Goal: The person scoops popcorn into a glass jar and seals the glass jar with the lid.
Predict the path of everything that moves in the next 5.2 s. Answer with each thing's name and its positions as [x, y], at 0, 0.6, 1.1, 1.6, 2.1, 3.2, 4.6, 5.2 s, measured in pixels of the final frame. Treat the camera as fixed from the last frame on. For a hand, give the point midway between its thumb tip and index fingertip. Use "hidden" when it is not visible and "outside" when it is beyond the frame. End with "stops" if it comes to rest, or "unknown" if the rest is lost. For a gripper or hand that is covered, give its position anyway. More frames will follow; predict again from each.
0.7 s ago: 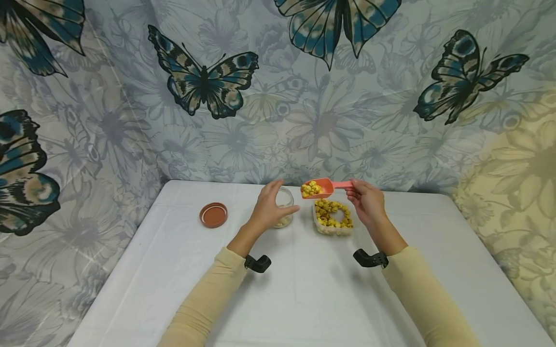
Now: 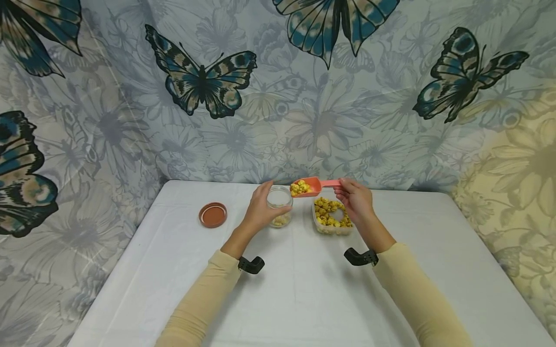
right hand: [348, 179] [344, 181] [344, 181] [346, 179] [344, 178] [336, 167] [338, 170] [339, 171]

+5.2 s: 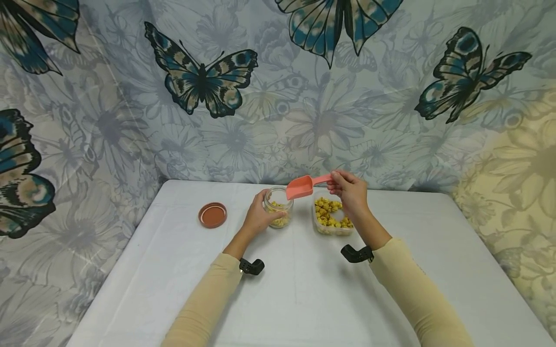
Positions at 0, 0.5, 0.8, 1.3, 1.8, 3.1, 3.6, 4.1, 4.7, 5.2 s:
pink plastic scoop: [305, 185] [307, 186] [307, 186] [308, 187] [315, 186] [335, 189] [342, 193] [347, 198] [351, 204] [354, 207]
left hand: [285, 201] [285, 201] [285, 201] [285, 201] [285, 200] [302, 195] [313, 202] [322, 211] [325, 214] [327, 217]
right hand: [340, 171] [341, 173] [342, 173] [343, 174] [351, 174] [373, 176] [379, 180] [385, 185] [387, 190] [388, 189]

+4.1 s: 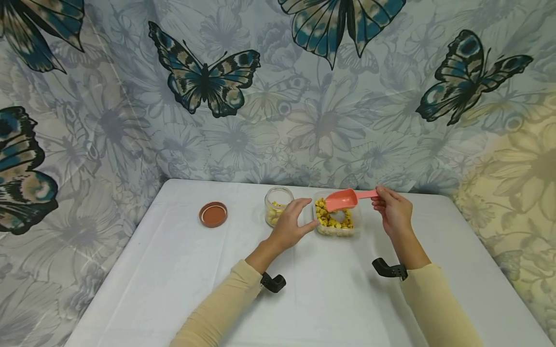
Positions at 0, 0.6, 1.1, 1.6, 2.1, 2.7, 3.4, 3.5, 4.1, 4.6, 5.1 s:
pink plastic scoop: [347, 199] [351, 204] [354, 208] [356, 207] [353, 207] [347, 211] [349, 216] [347, 216] [344, 216] [350, 214] [351, 215]
right hand: [386, 186] [388, 191] [389, 191] [385, 187] [368, 189] [355, 191] [379, 203] [377, 205] [376, 207] [384, 208] [386, 208]

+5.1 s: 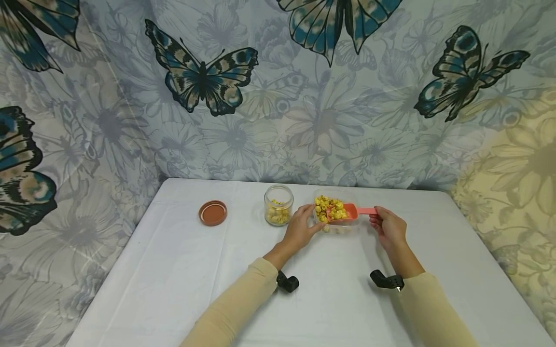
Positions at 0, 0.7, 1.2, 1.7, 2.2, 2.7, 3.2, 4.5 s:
pink plastic scoop: [350, 212] [350, 211] [350, 211] [351, 211] [350, 209] [349, 207] [348, 205] [341, 194]
left hand: [328, 213] [329, 214] [328, 214] [327, 214] [327, 215] [327, 215] [327, 212] [321, 200]
right hand: [384, 205] [385, 205] [386, 205] [387, 205] [386, 204] [386, 202] [384, 199] [376, 187]

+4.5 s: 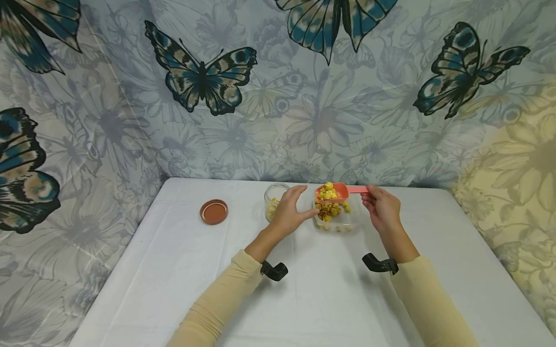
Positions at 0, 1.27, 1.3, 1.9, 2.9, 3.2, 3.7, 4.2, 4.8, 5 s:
pink plastic scoop: [341, 192] [321, 185] [320, 185] [312, 185] [310, 186] [307, 185] [302, 182] stops
left hand: [320, 198] [299, 193] [299, 193] [288, 193] [284, 198] stops
right hand: [376, 185] [356, 177] [356, 177] [348, 178] [345, 177] [342, 173] [329, 161] [321, 156] [327, 158] [329, 159]

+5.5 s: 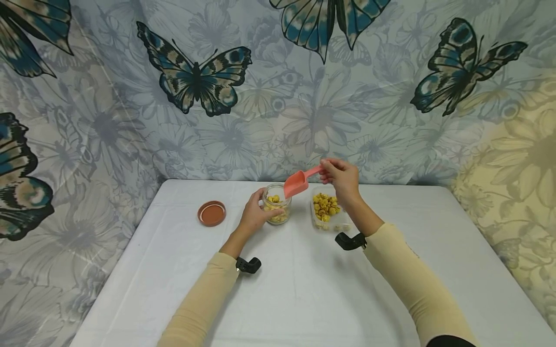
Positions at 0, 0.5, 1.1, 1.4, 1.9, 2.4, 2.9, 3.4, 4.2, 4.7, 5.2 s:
pink plastic scoop: [300, 181] [300, 182] [302, 182] [303, 181] [307, 179] [316, 175] [327, 173] [336, 174] [347, 180] [351, 189] [353, 196]
left hand: [283, 199] [283, 199] [282, 198] [282, 198] [281, 197] [285, 193] [291, 191] [305, 192] [323, 204] [326, 208] [327, 210]
right hand: [329, 160] [332, 162] [335, 164] [338, 163] [344, 162] [353, 159] [366, 157] [375, 157] [386, 165] [390, 174] [387, 180]

